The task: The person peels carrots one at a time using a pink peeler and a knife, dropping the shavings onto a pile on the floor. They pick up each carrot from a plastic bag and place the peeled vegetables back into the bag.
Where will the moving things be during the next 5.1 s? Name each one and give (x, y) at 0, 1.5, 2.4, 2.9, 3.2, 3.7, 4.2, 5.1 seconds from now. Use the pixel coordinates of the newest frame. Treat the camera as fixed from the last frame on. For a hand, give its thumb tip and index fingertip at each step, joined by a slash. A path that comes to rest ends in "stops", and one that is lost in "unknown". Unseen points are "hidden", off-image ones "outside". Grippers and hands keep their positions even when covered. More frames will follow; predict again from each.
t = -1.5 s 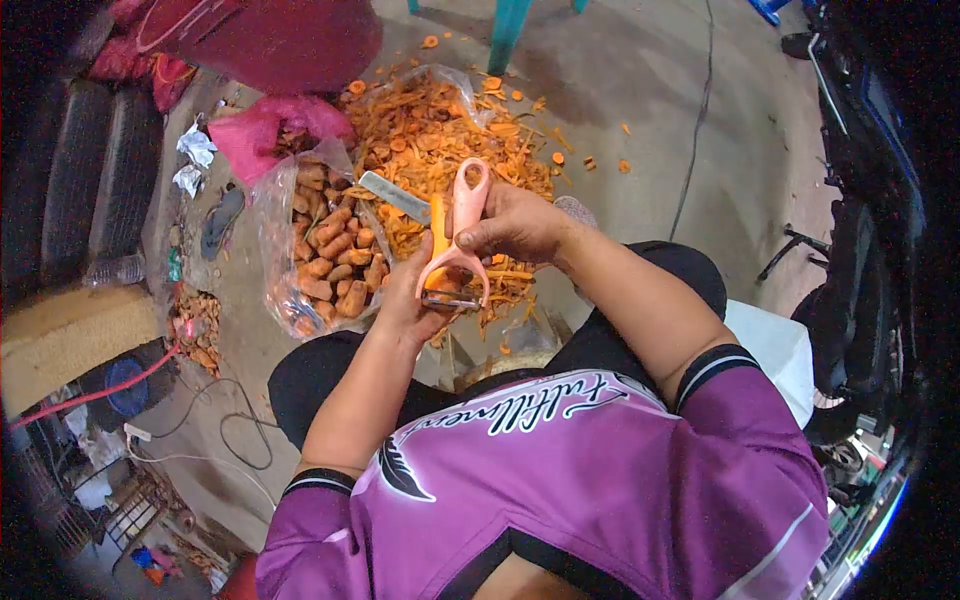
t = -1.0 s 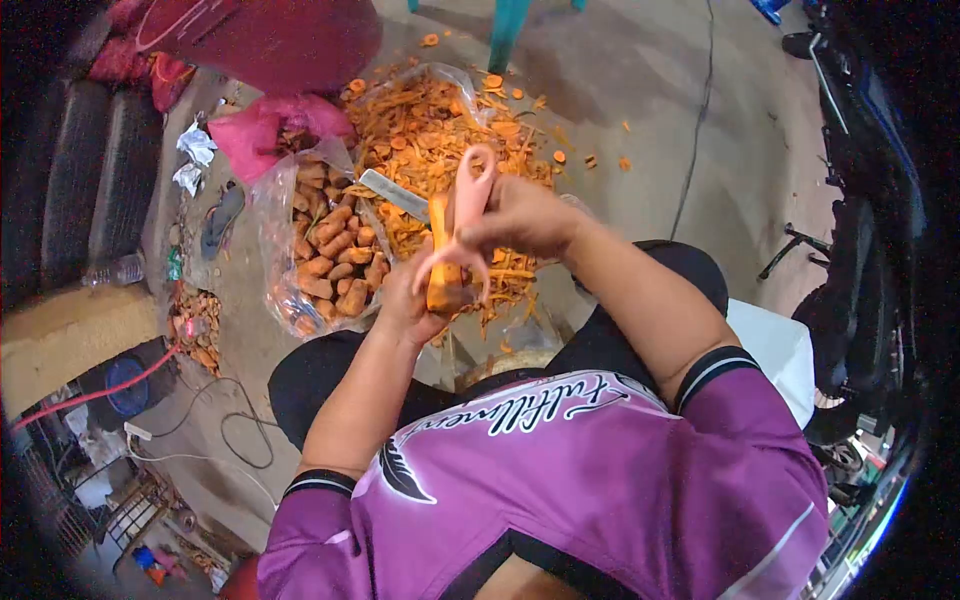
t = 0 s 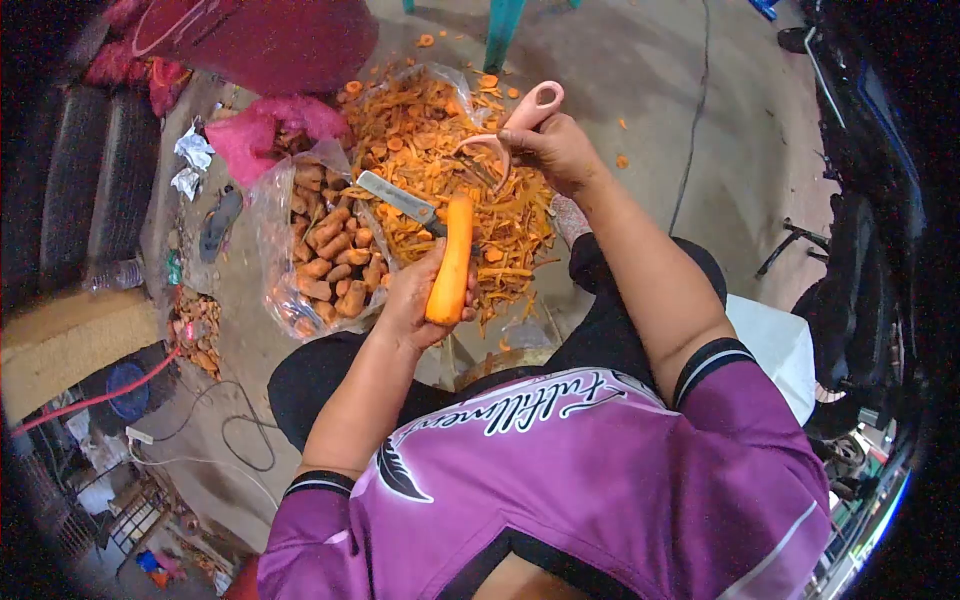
pink peeler: (509, 135) (500, 154) (444, 171) (410, 181) (422, 177) (437, 175) (439, 177) (395, 208)
long carrot: (451, 261) (461, 248) (434, 265) (402, 272) (409, 268) (421, 264) (421, 262) (388, 284)
left hand: (436, 239)/(466, 252) (467, 264)/(455, 236) (447, 273)/(435, 257) (405, 260)/(415, 254) (413, 256)/(420, 253) (434, 258)/(434, 247) (438, 255)/(435, 234) (394, 272)/(404, 265)
right hand: (502, 138)/(503, 133) (493, 152)/(495, 154) (441, 164)/(444, 168) (407, 172)/(410, 177) (417, 169)/(422, 177) (432, 169)/(434, 172) (432, 173)/(436, 177) (387, 203)/(392, 209)

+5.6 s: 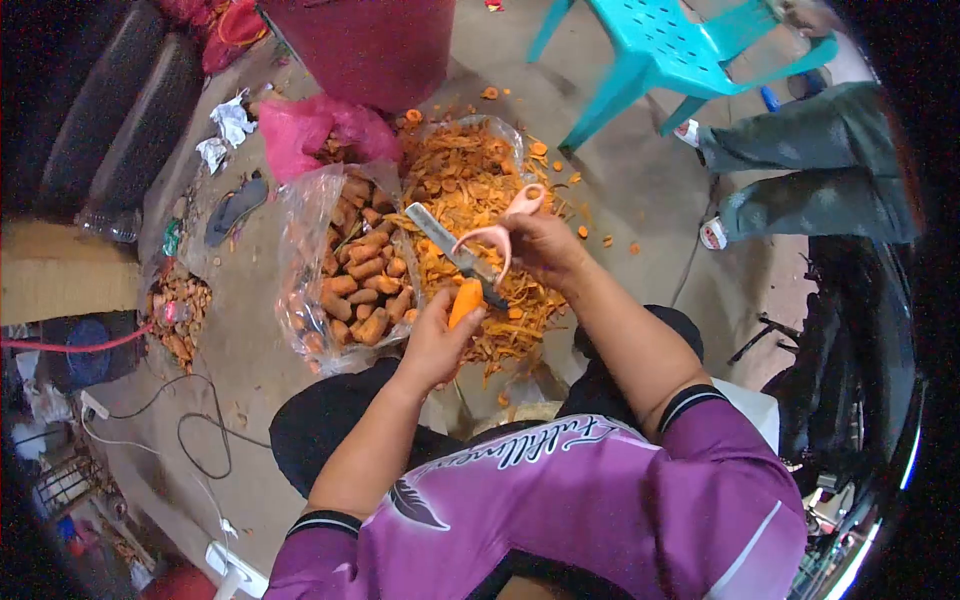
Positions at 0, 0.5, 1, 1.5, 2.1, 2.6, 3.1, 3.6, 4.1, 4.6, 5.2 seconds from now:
pink peeler: (502, 228) (507, 228) (509, 224) (496, 234) (495, 240) (518, 214) (497, 276) (488, 263) (504, 233) (524, 217) (536, 221)
long carrot: (465, 307) (467, 306) (468, 313) (465, 311) (469, 311) (470, 305) (453, 294) (453, 300) (462, 312) (468, 295) (490, 287)
left hand: (482, 313)/(474, 298) (483, 314)/(465, 293) (474, 324)/(460, 296) (478, 320)/(464, 293) (482, 323)/(473, 296) (484, 321)/(476, 294) (460, 306)/(441, 294) (464, 318)/(441, 282) (480, 301)/(474, 281) (483, 301)/(470, 278) (501, 296)/(490, 264)
right hand: (506, 217)/(500, 222) (504, 217)/(502, 221) (496, 221)/(497, 224) (497, 220)/(490, 228) (498, 226)/(489, 232) (527, 203)/(522, 208) (479, 272)/(476, 273) (466, 269)/(470, 272) (504, 220)/(499, 222) (520, 216)/(516, 219) (547, 209)/(540, 214)

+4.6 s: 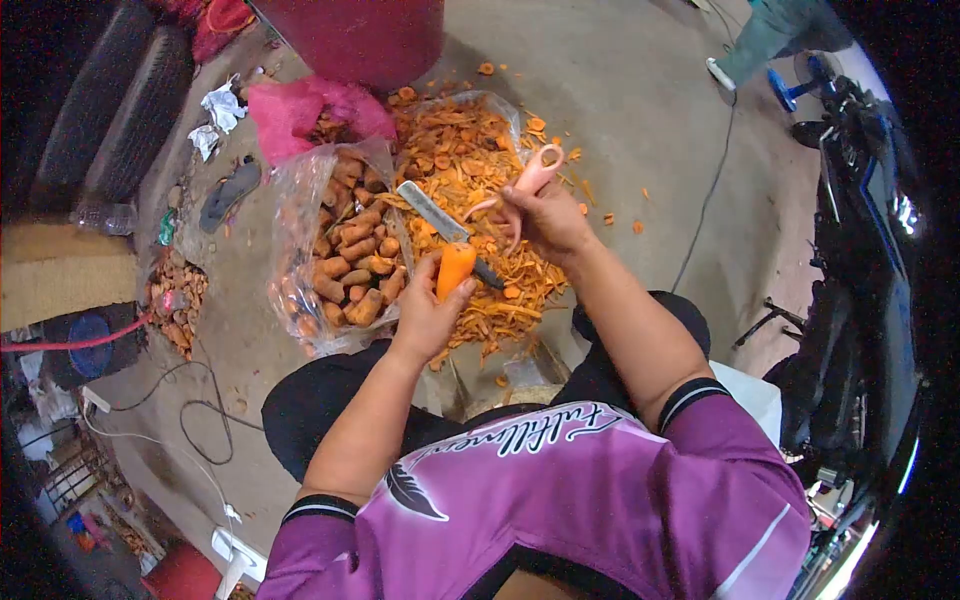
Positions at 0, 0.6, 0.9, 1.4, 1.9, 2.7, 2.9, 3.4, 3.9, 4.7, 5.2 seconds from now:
pink peeler: (516, 193) (526, 198) (525, 205) (530, 203) (500, 220) (547, 212) stops
black-handled knife: (449, 231) (449, 231) (449, 231) (449, 231) (449, 231) (464, 229) (495, 206) (504, 236) (495, 268) (471, 279) (485, 261)
long carrot: (453, 276) (476, 267) (483, 270) (485, 274) (458, 283) (438, 266) (457, 266) (501, 274) (500, 290) (491, 287) (401, 168)
left hand: (469, 282)/(455, 258) (487, 277)/(476, 243) (488, 274)/(485, 248) (497, 270)/(490, 243) (472, 272)/(464, 261) (446, 264)/(449, 243) (467, 267)/(468, 245) (515, 289)/(509, 251) (510, 311)/(497, 279) (505, 305)/(498, 295) (406, 150)/(411, 153)
right hand: (507, 192)/(504, 196) (535, 184)/(528, 189) (538, 192)/(527, 197) (545, 189)/(532, 191) (498, 202)/(495, 211) (460, 230)/(466, 237) (502, 207)/(497, 213) (518, 291)/(523, 247) (518, 306)/(523, 263) (494, 297)/(517, 292) (508, 244)/(525, 277)

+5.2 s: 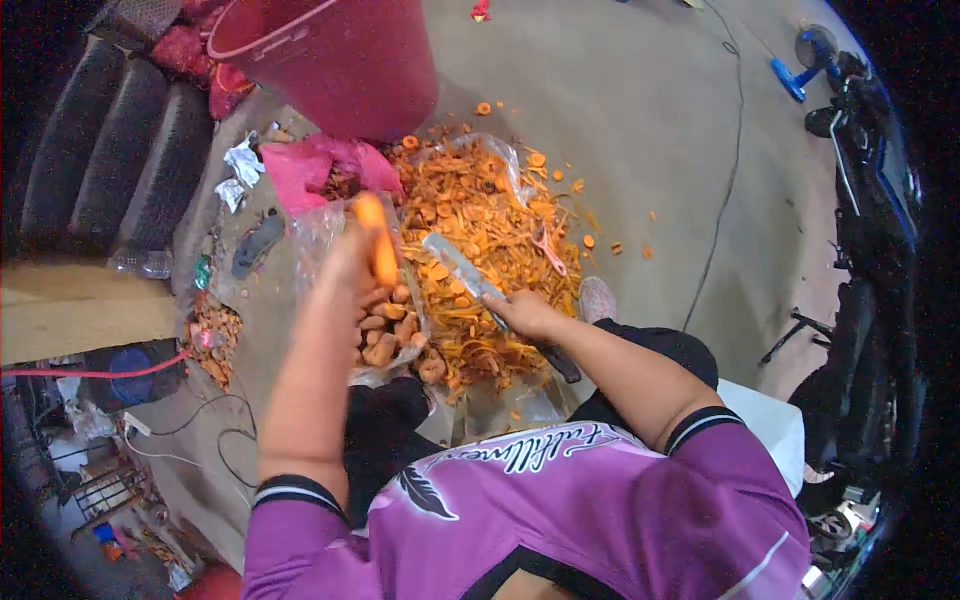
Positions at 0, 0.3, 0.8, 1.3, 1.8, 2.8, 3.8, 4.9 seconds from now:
pink peeler: (549, 247) (549, 247) (549, 247) (546, 242) (512, 238) (494, 260) (517, 235) (477, 260)
black-handled knife: (494, 301) (502, 294) (503, 289) (418, 281) stops
short thick carrot: hidden hidden hidden (373, 265) (373, 270) (411, 308) (457, 311) (430, 320)
left hand: (379, 224)/(385, 225) (229, 12)/(242, 6) (348, 281)/(343, 277) (380, 279)/(371, 270) (373, 261)/(378, 268) (400, 311)/(411, 280) (440, 279)/(469, 292) (412, 289)/(435, 290)
right hand: (483, 298)/(508, 325) (493, 285)/(509, 323) (506, 294)/(522, 297) (544, 262)/(556, 253) (518, 258)/(523, 241) (493, 260)/(500, 240) (524, 221)/(523, 219) (488, 247)/(488, 245)

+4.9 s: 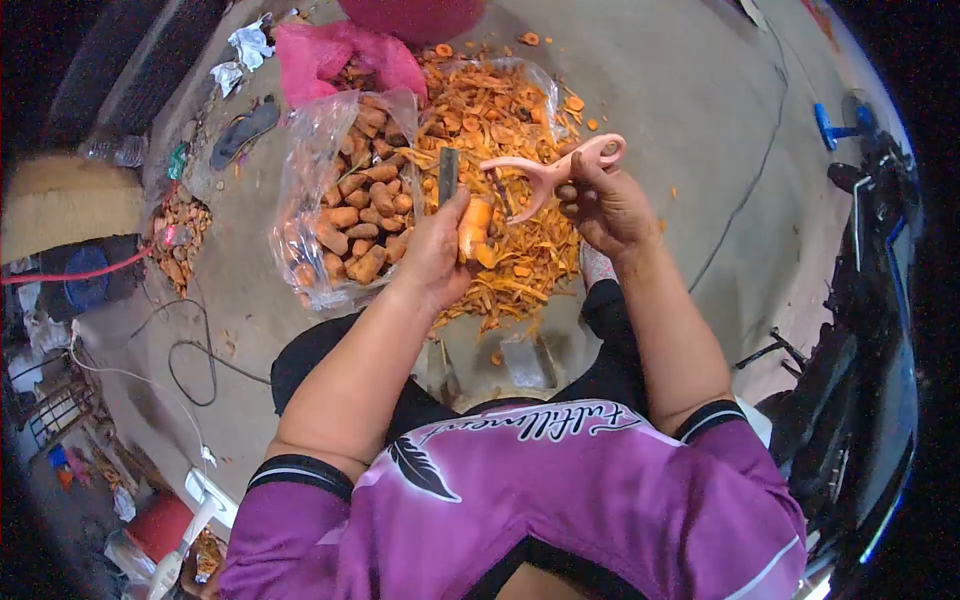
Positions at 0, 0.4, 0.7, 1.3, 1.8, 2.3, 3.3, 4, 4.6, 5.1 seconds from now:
pink peeler: (558, 171) (572, 164) (544, 193) (540, 195) (520, 212) (531, 199) (562, 170) (530, 214) (523, 221) (549, 185)
short thick carrot: (474, 229) (493, 241) (481, 240) (487, 242) (468, 237) (472, 231) (484, 243) (477, 240) stops
left hand: (462, 186)/(488, 195) (469, 204)/(508, 219) (464, 198)/(495, 206) (475, 187)/(511, 198) (439, 194)/(475, 205) (446, 186)/(491, 193) (460, 198)/(494, 218) (465, 202)/(492, 213) (465, 198)/(494, 212) (462, 194)/(491, 206)
right hand: (577, 159)/(571, 158) (592, 143)/(586, 144) (556, 170)/(555, 173) (554, 164)/(553, 172) (540, 181)/(537, 185) (547, 173)/(540, 178) (567, 156)/(567, 163) (534, 203)/(532, 203) (526, 212)/(524, 210) (555, 172)/(552, 174)

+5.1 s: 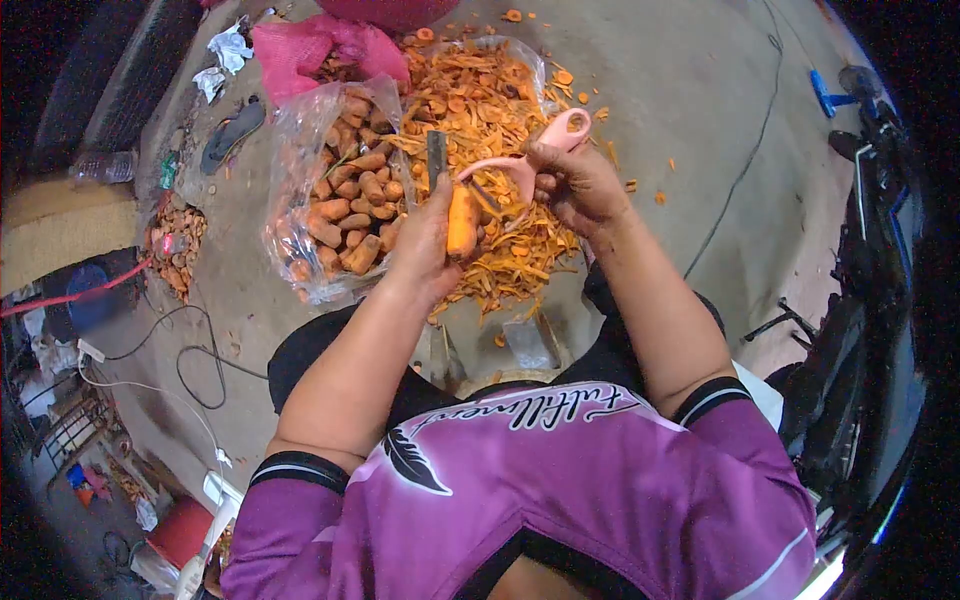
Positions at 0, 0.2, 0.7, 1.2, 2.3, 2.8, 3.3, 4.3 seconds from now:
pink peeler: (530, 160) (510, 195) (527, 168) (548, 146) (551, 142) (545, 147) (515, 189) (538, 144)
short thick carrot: (462, 220) (461, 223) (459, 223) (465, 225) (470, 226) (469, 232) (462, 233) (427, 224)
left hand: (441, 176)/(473, 187) (440, 185)/(475, 193) (435, 179)/(474, 195) (436, 175)/(478, 198) (448, 180)/(480, 197) (445, 184)/(476, 203) (446, 184)/(482, 197) (424, 189)/(439, 195)
right hand: (535, 145)/(532, 148) (506, 182)/(506, 182) (528, 155)/(531, 157) (540, 135)/(543, 138) (550, 132)/(554, 138) (535, 143)/(543, 146) (514, 181)/(515, 178) (536, 137)/(529, 143)

